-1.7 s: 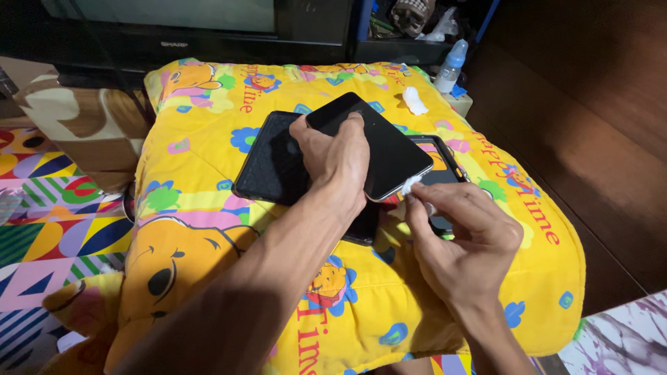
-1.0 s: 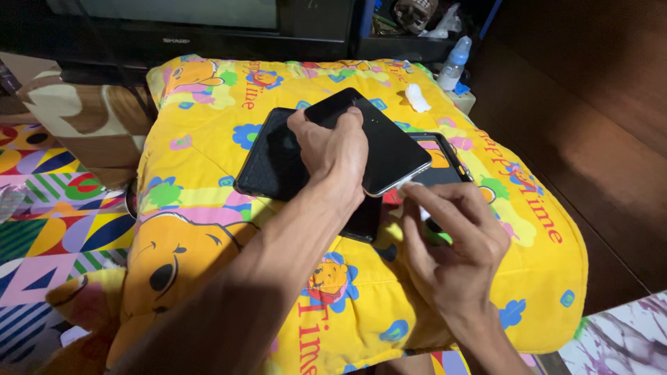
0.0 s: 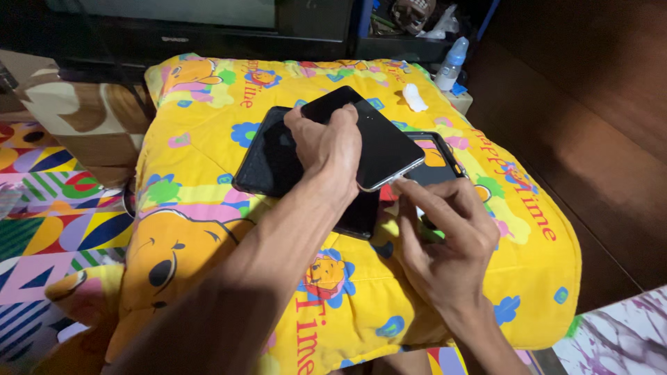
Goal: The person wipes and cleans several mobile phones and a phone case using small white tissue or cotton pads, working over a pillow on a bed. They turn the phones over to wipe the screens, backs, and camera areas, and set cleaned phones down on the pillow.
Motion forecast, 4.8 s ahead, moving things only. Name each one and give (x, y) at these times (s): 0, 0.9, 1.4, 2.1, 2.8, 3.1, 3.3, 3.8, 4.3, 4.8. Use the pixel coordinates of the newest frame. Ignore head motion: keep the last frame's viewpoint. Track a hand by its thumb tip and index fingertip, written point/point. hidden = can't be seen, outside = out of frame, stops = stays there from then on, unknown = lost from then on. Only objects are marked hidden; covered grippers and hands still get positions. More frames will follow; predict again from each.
black smartphone with silver edge: (361, 139) (363, 142) (361, 140) (362, 141) (364, 133) (362, 119) (377, 113) (421, 103) (409, 116) (411, 115)
small white tissue wad: (401, 187) (381, 195) (388, 201) (393, 208) (426, 170) (412, 158) (432, 142) (489, 112) (438, 128) (370, 156)
left hand: (350, 108)/(296, 108) (349, 112)/(304, 113) (349, 113)/(299, 111) (352, 111)/(297, 108) (350, 108)/(296, 115) (342, 98)/(298, 112) (344, 97)/(312, 109) (403, 122)/(370, 86) (356, 86)/(366, 94) (343, 105)/(363, 101)
right hand: (405, 210)/(404, 181) (385, 210)/(387, 190) (388, 212)/(393, 192) (383, 216)/(385, 197) (426, 176)/(445, 147) (415, 170)/(421, 157) (430, 150)/(440, 143) (484, 120)/(494, 114) (436, 136)/(443, 129) (375, 173)/(379, 158)

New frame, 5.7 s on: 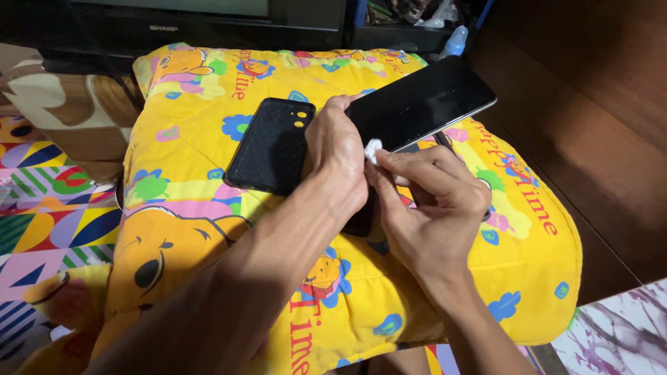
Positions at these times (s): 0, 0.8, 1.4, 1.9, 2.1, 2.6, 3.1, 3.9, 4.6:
black smartphone with silver edge: (415, 107) (409, 110) (405, 113) (404, 112) (403, 113) (402, 114) (404, 112) (396, 110) (391, 108)
small white tissue wad: (372, 151) (396, 138) (457, 106) (369, 152) (391, 140) (441, 114) (378, 147) (375, 144) (398, 123)
left hand: (342, 99)/(360, 101) (342, 94)/(358, 96) (343, 99)/(359, 97) (341, 100)/(358, 98) (338, 100)/(354, 98) (341, 101)/(356, 99) (338, 102)/(354, 97) (334, 98)/(353, 96) (332, 92)/(342, 93)
right hand: (375, 167)/(384, 150) (398, 154)/(405, 138) (456, 117)/(463, 107) (376, 176)/(377, 156) (394, 154)/(400, 139) (442, 124)/(449, 115) (383, 166)/(388, 145) (379, 162)/(382, 143) (398, 142)/(407, 126)

